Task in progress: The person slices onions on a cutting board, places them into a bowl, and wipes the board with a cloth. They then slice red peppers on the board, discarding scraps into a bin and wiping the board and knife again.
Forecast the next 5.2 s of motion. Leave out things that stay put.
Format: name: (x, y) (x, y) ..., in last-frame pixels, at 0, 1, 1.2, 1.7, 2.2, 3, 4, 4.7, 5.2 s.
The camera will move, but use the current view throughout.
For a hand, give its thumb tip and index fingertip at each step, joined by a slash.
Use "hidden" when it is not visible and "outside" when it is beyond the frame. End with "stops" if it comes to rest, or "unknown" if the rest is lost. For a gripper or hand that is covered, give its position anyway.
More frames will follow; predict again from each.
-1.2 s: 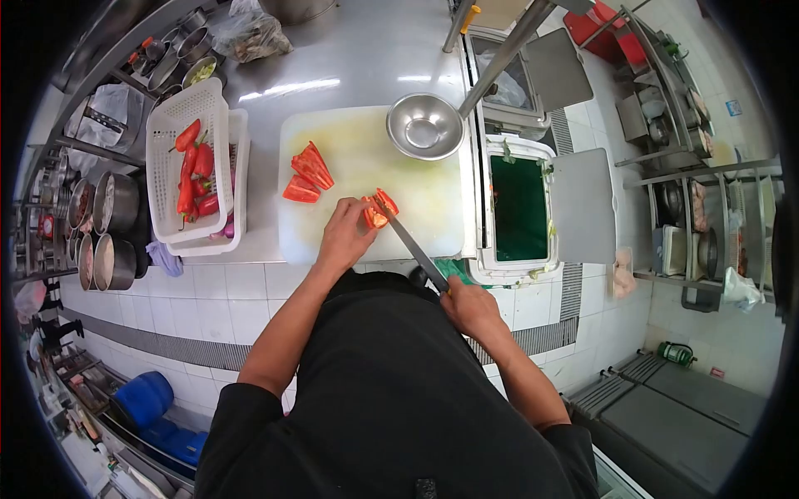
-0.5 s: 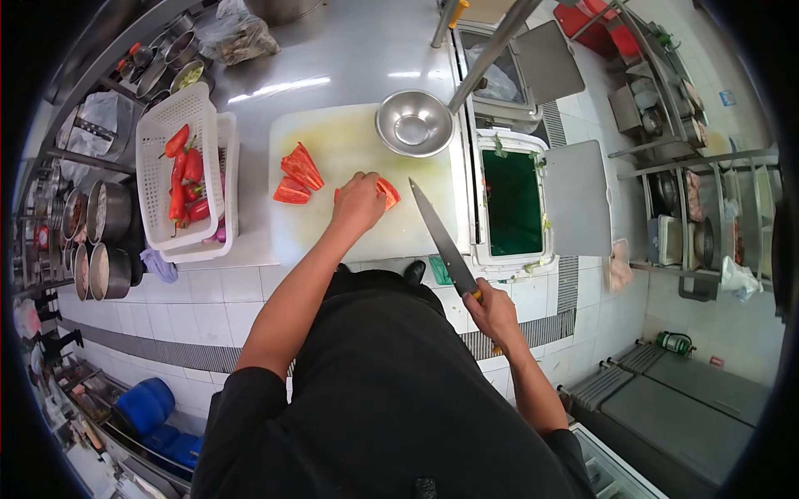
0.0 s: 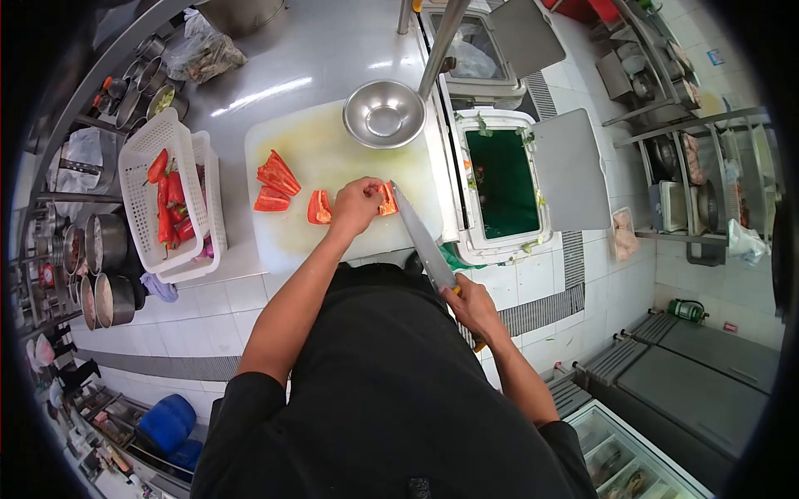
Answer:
large kitchen knife with yellow handle: (432, 258) (445, 241) (451, 251) (437, 258) (440, 260) (464, 243) (437, 249) (428, 260) (406, 241)
red pepper piece: (387, 200) (389, 207) (393, 200) (394, 205) (397, 207) (388, 228) (272, 199) stops
red pepper piece: (320, 207) (320, 207) (320, 207) (320, 207) (320, 207) (320, 207) (371, 216) (378, 211) (373, 215)
pale orange strip of pepper pith: hidden hidden hidden hidden hidden (398, 198) (420, 185) stops
left hand: (379, 195)/(379, 185) (383, 209)/(387, 190) (378, 210)/(375, 193) (386, 203)/(386, 194) (387, 205)/(387, 203) (372, 219)/(372, 221) (363, 215)/(366, 194) (363, 209)/(363, 202) (364, 209)/(363, 207)
right hand: (444, 289)/(454, 289) (449, 272)/(449, 275) (457, 283)/(458, 286) (443, 289)/(449, 293) (448, 291)/(458, 292) (465, 263)/(464, 268) (447, 280)/(450, 287) (446, 290)/(458, 293) (414, 262)/(424, 271)

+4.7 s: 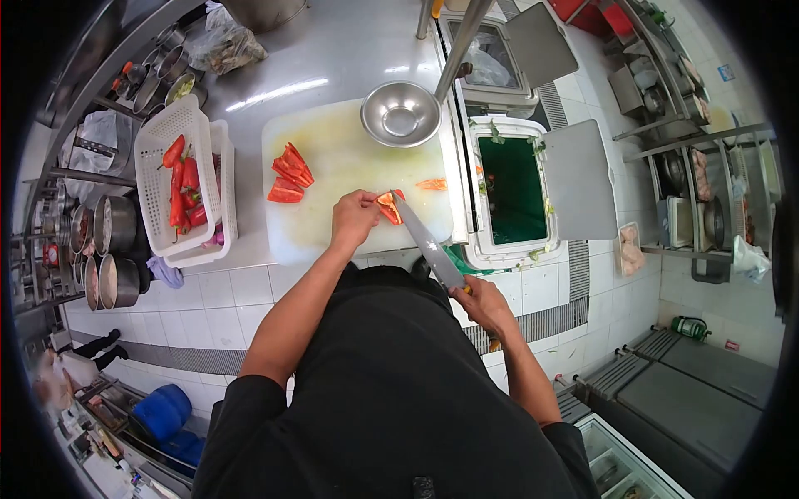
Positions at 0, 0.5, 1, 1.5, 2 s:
large kitchen knife with yellow handle: (437, 259) (416, 239) (417, 238) (390, 238) (461, 228)
red pepper piece: (390, 208) (384, 212) (386, 220) (285, 172) (282, 168)
small pepper core scrap: hidden (392, 195) (385, 160) (385, 160) hidden
left hand: (376, 205)/(376, 199) (376, 206)/(376, 204) (374, 209)/(370, 207) (283, 169)/(277, 165) (311, 218)/(309, 235)
right hand: (453, 289)/(465, 294) (423, 260)/(432, 270) (429, 268)/(437, 273) (405, 265)/(412, 255) (462, 271)/(471, 266)

